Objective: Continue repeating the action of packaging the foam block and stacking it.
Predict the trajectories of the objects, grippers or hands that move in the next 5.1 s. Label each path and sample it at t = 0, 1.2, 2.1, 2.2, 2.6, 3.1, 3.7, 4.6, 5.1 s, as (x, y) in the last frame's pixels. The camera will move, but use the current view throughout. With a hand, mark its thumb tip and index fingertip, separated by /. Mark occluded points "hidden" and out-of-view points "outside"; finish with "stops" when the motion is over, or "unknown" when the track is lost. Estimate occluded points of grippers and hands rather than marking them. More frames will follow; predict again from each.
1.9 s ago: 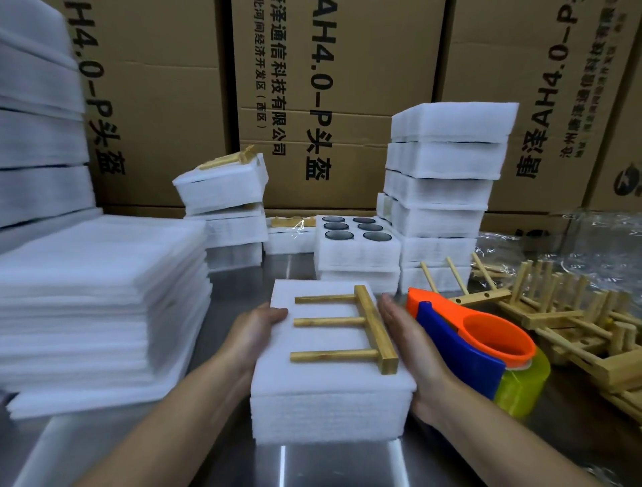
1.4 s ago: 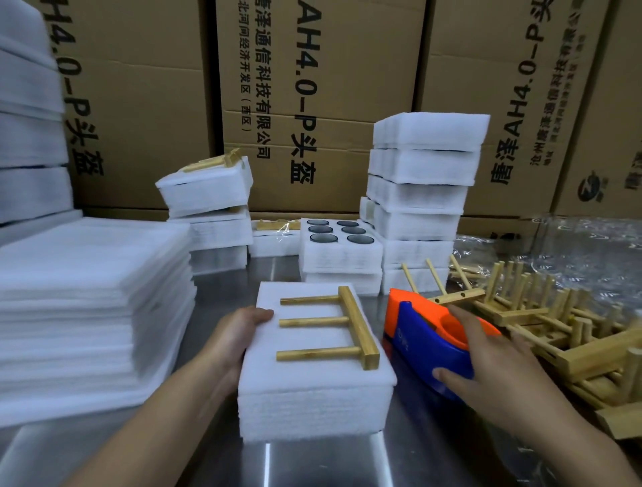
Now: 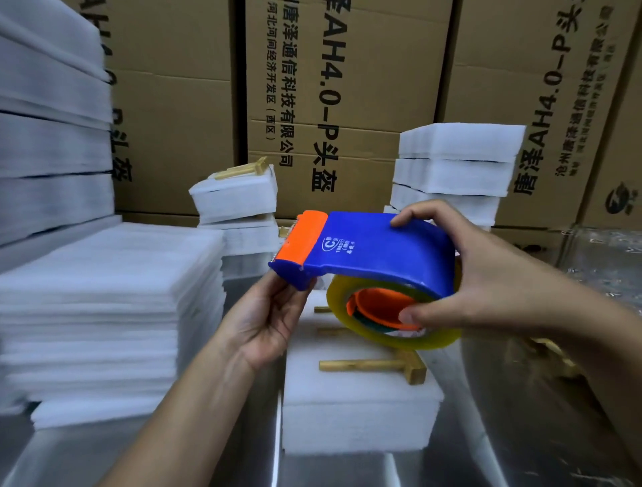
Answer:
wooden peg rack: (381, 356) (381, 356) (381, 356) (381, 356) (401, 346) stops
blue and orange tape dispenser: (381, 273) (499, 293) (472, 344) (471, 344) (472, 345) (479, 338) (514, 325) (497, 348) (498, 354)
left hand: (293, 264)/(313, 265) (225, 295)/(229, 293) (281, 362)/(284, 331) (269, 359)/(281, 330) (384, 303)/(378, 287) (373, 318)/(368, 300) (371, 317)/(369, 304) (374, 316)/(367, 299) (375, 314)/(366, 297)
right hand: (403, 329)/(387, 222) (528, 305)/(509, 237) (499, 356)/(479, 301) (499, 355)/(478, 300) (496, 352)/(476, 296) (503, 347)/(482, 283) (537, 331)/(524, 245) (496, 330)/(455, 299) (501, 334)/(455, 303)

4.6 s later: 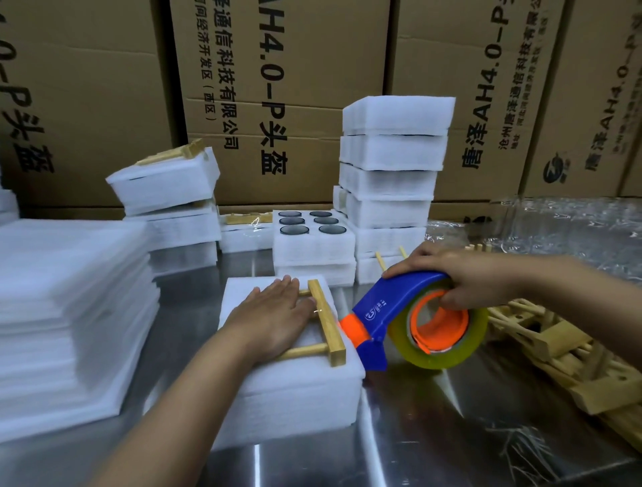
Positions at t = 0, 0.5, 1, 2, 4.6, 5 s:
white foam block: (294, 372) (294, 371) (290, 372) (291, 373) (300, 276) (274, 181)
wooden peg rack: (321, 325) (322, 324) (319, 323) (319, 322) (314, 222) (283, 157)
blue and orange tape dispenser: (419, 319) (423, 324) (424, 327) (417, 331) (421, 345) (421, 345)
left hand: (308, 298)/(305, 282) (309, 297)/(304, 280) (307, 296)/(303, 276) (311, 295)/(300, 269) (231, 280)/(270, 279) (242, 298)/(273, 303)
right hand: (424, 302)/(382, 275) (430, 305)/(386, 279) (431, 307)/(383, 282) (422, 373)/(404, 343) (319, 239)/(307, 236) (282, 148)/(298, 160)

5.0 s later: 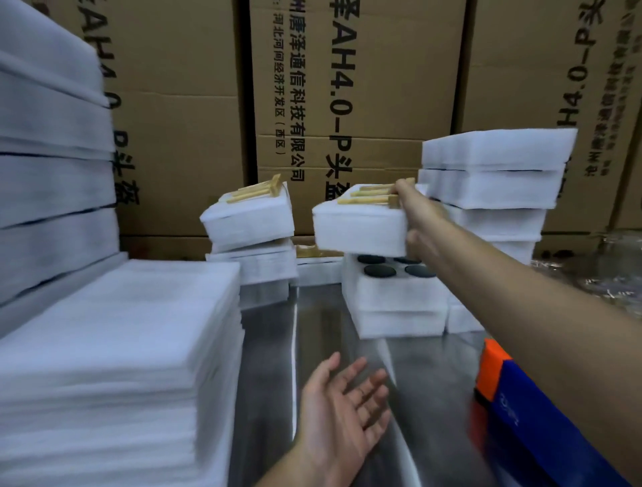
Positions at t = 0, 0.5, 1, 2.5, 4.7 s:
white foam block: (363, 221) (350, 212) (327, 234) (343, 238) (343, 238)
wooden peg rack: (373, 196) (354, 194) (316, 217) (342, 221) (342, 221)
white foam block with six cups: (393, 281) (393, 281) (393, 281) (382, 407) (436, 482)
thin white foam sheet: (125, 313) (125, 313) (125, 313) (125, 313) (335, 311)
left hand: (350, 358)/(378, 363) (333, 362)/(356, 368) (324, 357)/(347, 359) (281, 334)/(289, 329) (316, 342)/(341, 343)
right hand: (382, 188)/(390, 198) (359, 184)/(383, 199) (323, 223)/(321, 222) outside/(378, 462) (447, 327)/(408, 330)

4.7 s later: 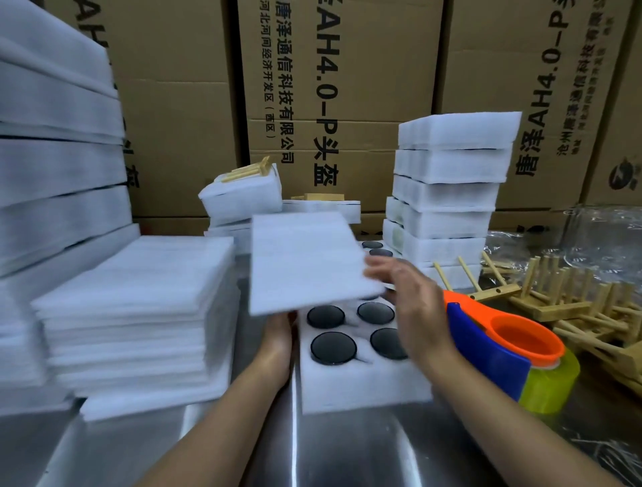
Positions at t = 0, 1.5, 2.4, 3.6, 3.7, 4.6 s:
blue and orange tape dispenser: (510, 351) (510, 351) (510, 351) (510, 351) (510, 351) (475, 343)
thin white foam sheet: (309, 261) (356, 322) (364, 323) (355, 326) (355, 326) (360, 331)
wooden peg rack: (481, 284) (481, 284) (471, 274) (378, 309) (378, 310) (386, 319)
left hand: (297, 291)/(319, 294) (386, 301)/(374, 284) (379, 305)/(374, 283) (308, 265)/(316, 259) (304, 256)/(320, 254) (385, 299)/(370, 277)
right hand: (390, 267)/(362, 271) (394, 328)/(367, 318) (474, 297)/(476, 303) (390, 322)/(380, 308) (391, 324)/(379, 308) (439, 338)/(463, 315)

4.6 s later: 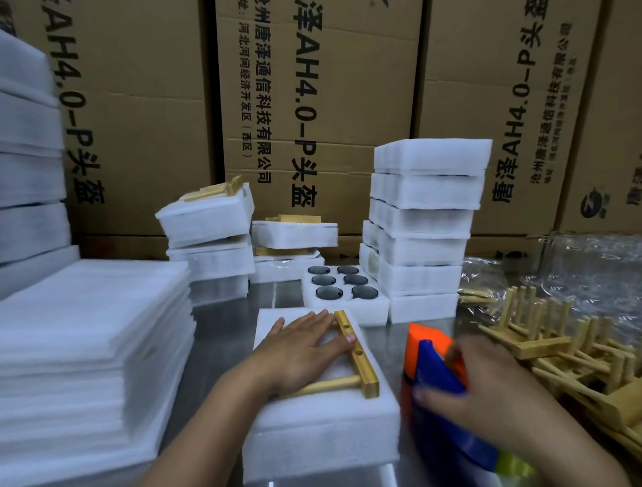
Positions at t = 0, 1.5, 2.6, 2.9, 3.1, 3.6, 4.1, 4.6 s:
blue and orange tape dispenser: (446, 392) (395, 307) (399, 290) (385, 300) (380, 303) (380, 306) (380, 308) (392, 294)
wooden peg rack: (351, 359) (332, 376) stops
left hand: (350, 337)/(337, 310) (382, 330)/(360, 265) (392, 317)/(360, 250) (278, 239)/(323, 259) (290, 265)/(306, 267) (296, 272)/(303, 268) (298, 275)/(317, 296) (281, 269)/(288, 277)
right hand: (407, 385)/(434, 356) (451, 296)/(433, 285) (419, 311)/(445, 265) (417, 328)/(437, 260) (417, 335)/(433, 267) (417, 335)/(429, 263) (416, 333)/(430, 263) (426, 324)/(437, 243)

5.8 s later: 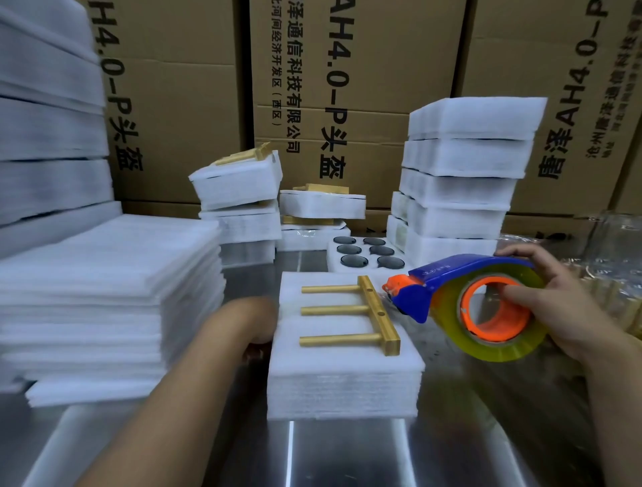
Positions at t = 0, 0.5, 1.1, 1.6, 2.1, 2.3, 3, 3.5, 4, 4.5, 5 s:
blue and orange tape dispenser: (473, 303) (470, 306) (469, 310) (463, 318) (468, 319) (471, 319) (410, 314) (399, 314) (416, 306) (467, 311) (417, 321)
white foam block with six cups: (343, 371) (343, 371) (343, 371) (343, 368) (348, 366) (351, 363) (285, 351) (294, 365) stops
thin white foam sheet: (341, 323) (341, 323) (341, 323) (343, 322) (350, 319) (352, 316) (291, 307) (291, 321) stops
wooden peg rack: (362, 313) (362, 313) (371, 314) (361, 313) (367, 312) (370, 310) (310, 301) (310, 313) stops
left hand: (271, 334)/(272, 348) (268, 346)/(260, 352) (391, 311)/(363, 279) (300, 269)/(283, 291) (311, 257)/(321, 291) (324, 274)/(330, 295) (278, 281)/(279, 292) (326, 275)/(319, 258) (316, 285)/(315, 266) stops
right hand: (496, 294)/(494, 258) (493, 301)/(489, 264) (488, 301)/(488, 268) (484, 312)/(482, 279) (486, 313)/(485, 279) (487, 312)/(487, 278) (437, 310)/(436, 277) (425, 312)/(425, 273) (443, 308)/(432, 254) (494, 309)/(475, 261) (444, 314)/(401, 283)

